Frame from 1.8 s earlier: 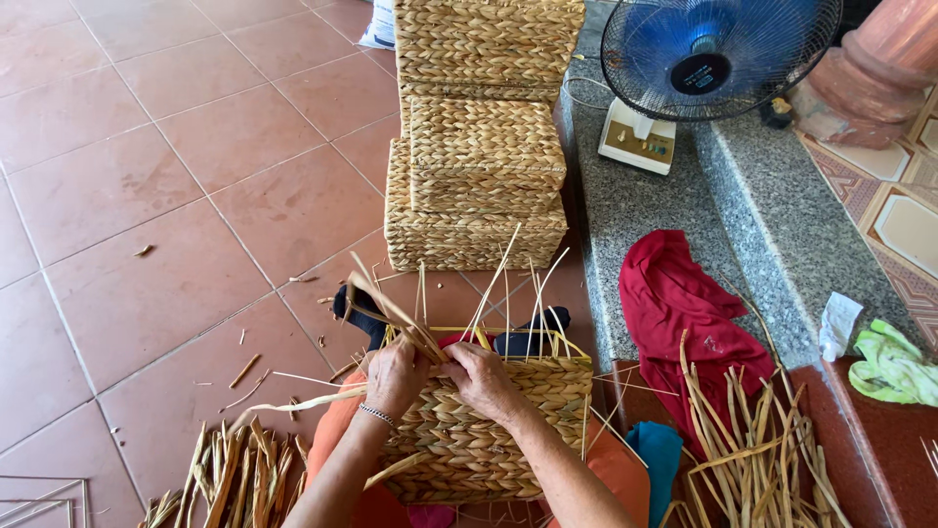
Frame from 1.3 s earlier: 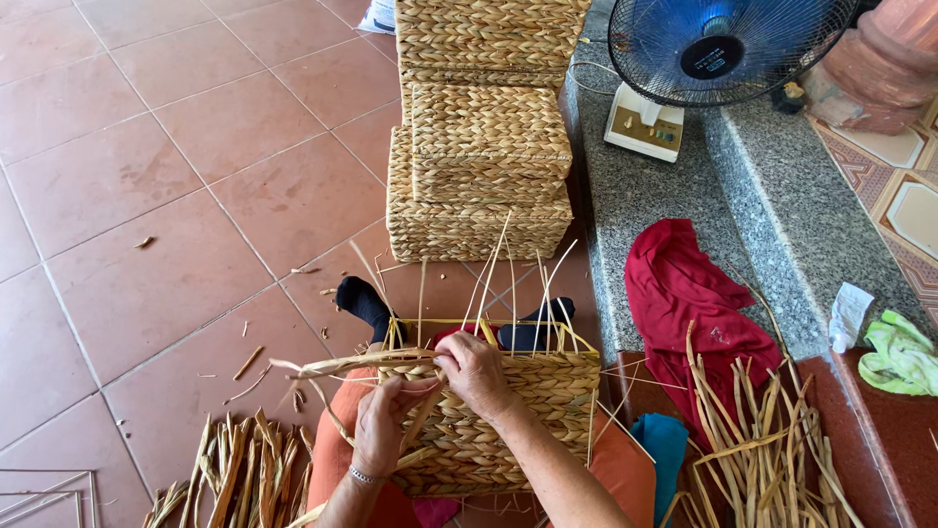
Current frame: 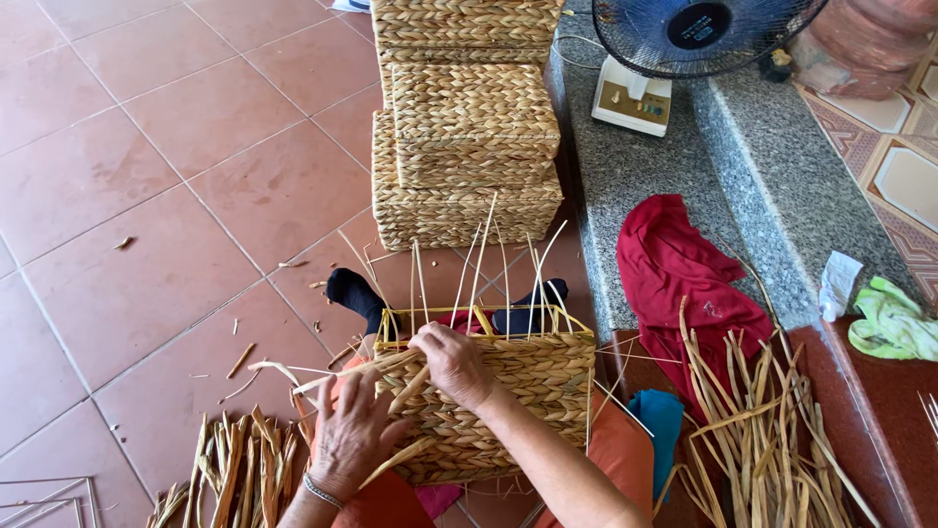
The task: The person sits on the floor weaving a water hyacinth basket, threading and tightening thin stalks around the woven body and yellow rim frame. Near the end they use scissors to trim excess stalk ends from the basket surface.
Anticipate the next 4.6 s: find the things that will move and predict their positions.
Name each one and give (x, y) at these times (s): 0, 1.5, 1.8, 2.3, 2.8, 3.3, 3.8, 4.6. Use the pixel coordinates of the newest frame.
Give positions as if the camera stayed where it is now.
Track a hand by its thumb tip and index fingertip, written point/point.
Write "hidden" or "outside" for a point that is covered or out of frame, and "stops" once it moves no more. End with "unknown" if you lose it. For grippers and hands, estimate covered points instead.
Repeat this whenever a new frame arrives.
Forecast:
water hyacinth weaving stalk: (352, 373) (405, 348) (350, 373) (300, 383) (301, 343) (334, 309) (398, 350) (345, 385)
left hand: (398, 418)/(385, 394) (399, 373)/(389, 345) (373, 368)/(364, 371) (388, 409)/(366, 383) (365, 372)/(379, 351) (404, 326)/(399, 318) (396, 365)/(386, 338) (391, 410)/(383, 395)
right hand: (420, 341)/(415, 343) (425, 354)/(426, 348) (416, 342)/(423, 344) (403, 342)/(396, 339) (403, 355)/(403, 346) (422, 342)/(418, 331) (416, 359)/(411, 350) (403, 354)/(394, 348)

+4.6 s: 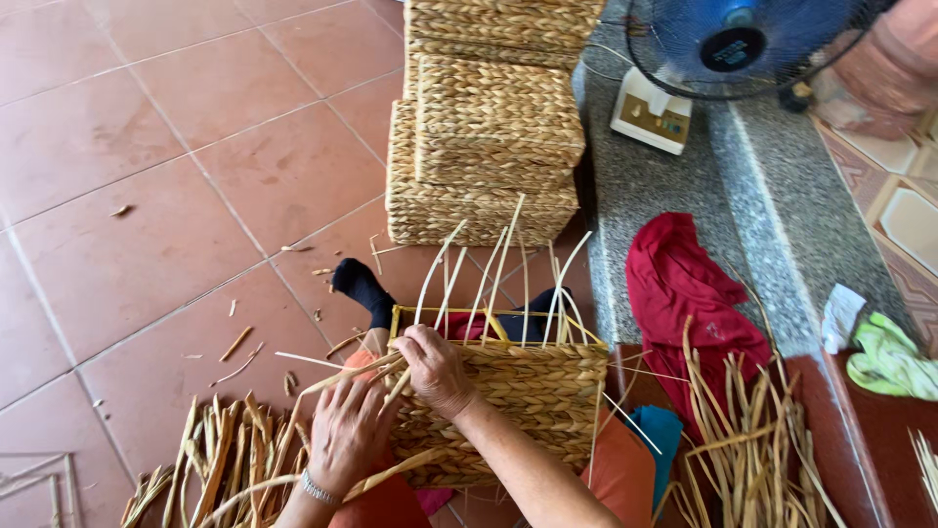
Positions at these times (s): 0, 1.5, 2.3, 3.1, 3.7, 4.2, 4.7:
partly woven basket with yellow rim frame: (498, 402) (502, 399) (497, 392) (499, 397) (486, 405) (469, 405) (488, 397)
water hyacinth weaving stalk: (344, 377) (404, 373) (400, 362) (360, 334) (316, 323) (273, 336) (340, 398)
left hand: (389, 405)/(382, 390) (384, 370)/(392, 348) (397, 333)/(405, 335) (316, 312)/(307, 318) (328, 320)/(346, 316) (351, 333)/(358, 337) (391, 378)/(386, 366)
right hand: (405, 350)/(398, 344) (428, 383)/(420, 371) (395, 375)/(408, 367) (413, 340)/(423, 340) (555, 368)/(561, 365) (568, 353)/(578, 343) (504, 353)/(497, 354)

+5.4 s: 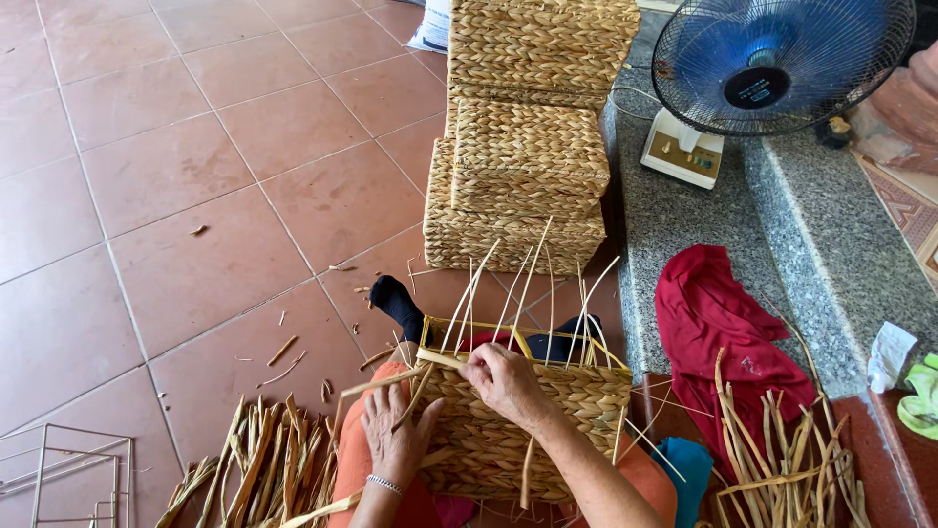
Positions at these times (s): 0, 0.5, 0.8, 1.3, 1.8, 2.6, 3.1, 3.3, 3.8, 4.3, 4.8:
water hyacinth weaving stalk: (447, 361) (455, 363) (456, 365) (441, 382) (492, 407) stops
left hand: (435, 405)/(395, 377) (412, 362)/(403, 355) (410, 352)/(410, 349) (418, 337)/(416, 337) (418, 342)/(420, 345) (415, 356)/(414, 371) (451, 342)/(455, 340) (456, 343)/(460, 342) (458, 365)/(460, 363) (453, 369)/(458, 369) (457, 382)/(464, 363)
right hand: (465, 366)/(477, 370) (464, 372)/(481, 375) (468, 375)/(482, 378) (441, 406)/(458, 407) (421, 333)/(422, 332) (457, 349)/(465, 350) (477, 346)/(474, 347) (482, 356)/(483, 342) (484, 398)/(483, 394) (483, 398)/(481, 391) (494, 394)/(489, 394)

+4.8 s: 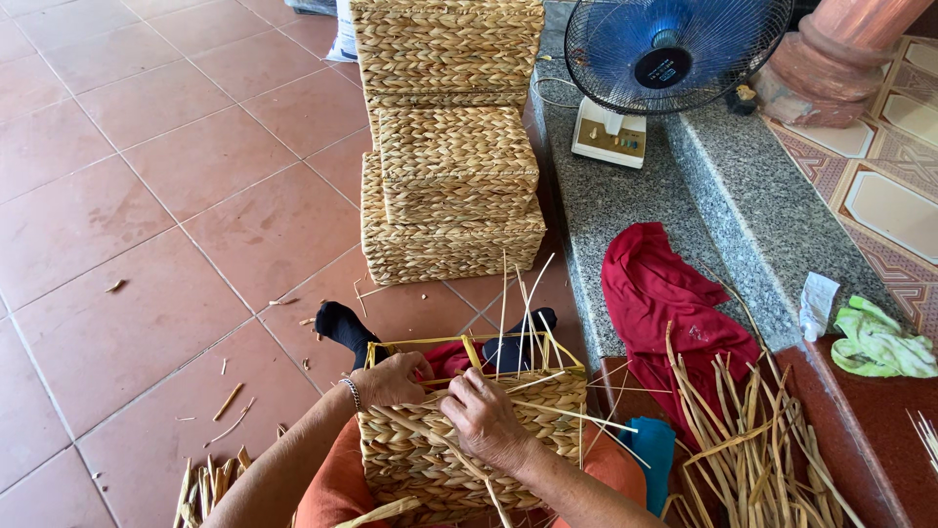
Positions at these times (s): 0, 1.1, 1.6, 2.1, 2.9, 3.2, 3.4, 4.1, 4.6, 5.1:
water hyacinth weaving stalk: (440, 440) (440, 440) (440, 440) (440, 440) (440, 440) (440, 440) (379, 422) (316, 315) (309, 288) (451, 375)
left hand: (422, 398)/(428, 377) (348, 337)/(357, 347) (355, 349)/(336, 326) (334, 329)/(329, 317) (362, 372)/(361, 356) (365, 402)/(380, 359) (374, 385)/(381, 364) (370, 367)/(367, 355) (369, 364)/(360, 356) (388, 378)/(382, 371)
right hand: (458, 405)/(453, 406) (444, 380)/(449, 381) (438, 364)/(441, 364) (435, 363)/(441, 360) (428, 368)/(427, 355) (401, 391)/(404, 349) (400, 376)/(400, 368) (387, 375)/(382, 351) (386, 383)/(385, 353) (406, 368)/(419, 354)

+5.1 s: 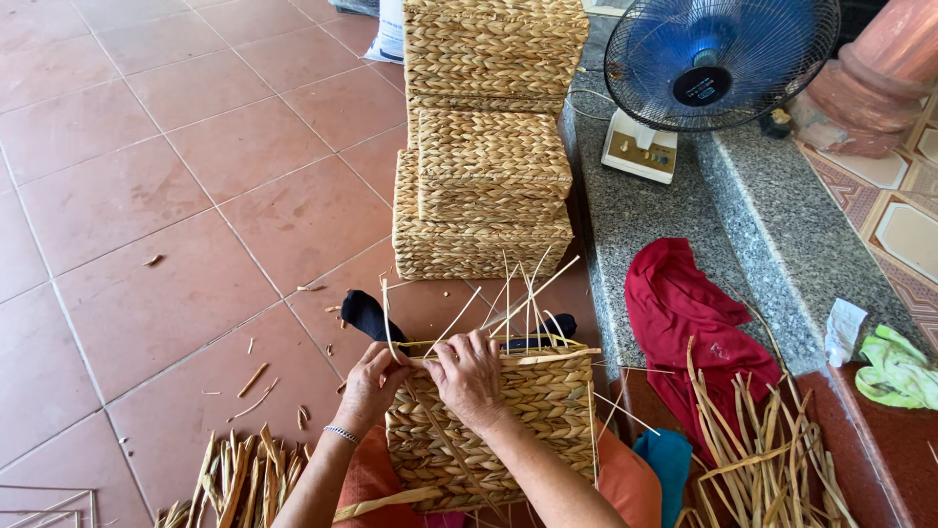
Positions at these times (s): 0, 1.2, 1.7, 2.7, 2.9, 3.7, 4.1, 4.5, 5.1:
water hyacinth weaving stalk: (506, 361) (509, 406) (453, 384) (446, 385) (439, 383) (461, 366) (463, 362) (458, 355) (458, 365)
left hand: (408, 371)/(403, 363) (409, 358)/(400, 333) (411, 363)/(425, 352) (408, 376)/(408, 370) (413, 355)/(408, 351) (412, 376)/(432, 352) (440, 371)/(435, 362) (422, 376)/(423, 373) (425, 350)/(415, 333)
right hand: (427, 361)/(440, 349) (422, 403)/(445, 396) (454, 363)/(465, 362) (431, 359)/(452, 357) (439, 379)/(452, 380) (461, 376)/(470, 371) (470, 360)/(475, 362) (440, 358)/(462, 354) (454, 370)/(463, 367)

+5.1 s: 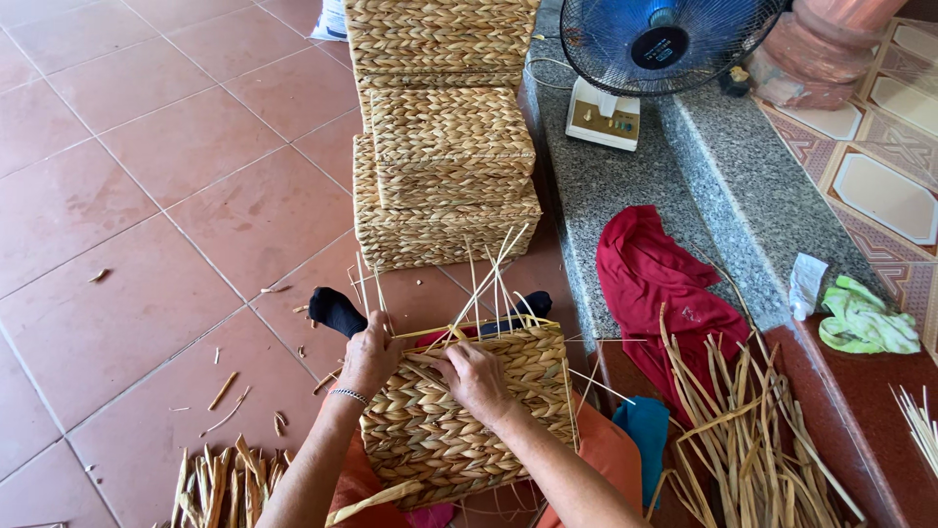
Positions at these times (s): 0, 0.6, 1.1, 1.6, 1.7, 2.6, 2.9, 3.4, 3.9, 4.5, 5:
water hyacinth weaving stalk: (425, 359) (438, 356) (423, 355) (442, 319) (431, 322) (428, 355) (429, 356) (444, 357) (434, 303) (465, 323) (444, 350)
left hand: (402, 340)/(390, 324) (412, 370)/(423, 352) (407, 346)/(402, 348) (419, 356)/(422, 344) (417, 368)/(421, 345) (419, 375)/(418, 369) (414, 361)/(413, 358) (411, 357)/(427, 335) (428, 344)/(426, 342) (442, 358)/(439, 352) (423, 361)/(427, 359)
right hand: (433, 358)/(441, 354) (456, 350)/(460, 345) (433, 335)/(442, 333) (426, 363)/(427, 353) (417, 364)/(417, 353) (428, 353)/(446, 352) (434, 346)/(447, 338) (454, 378)/(457, 362) (457, 347)/(465, 341) (457, 344)/(454, 331) (451, 346)/(466, 340)

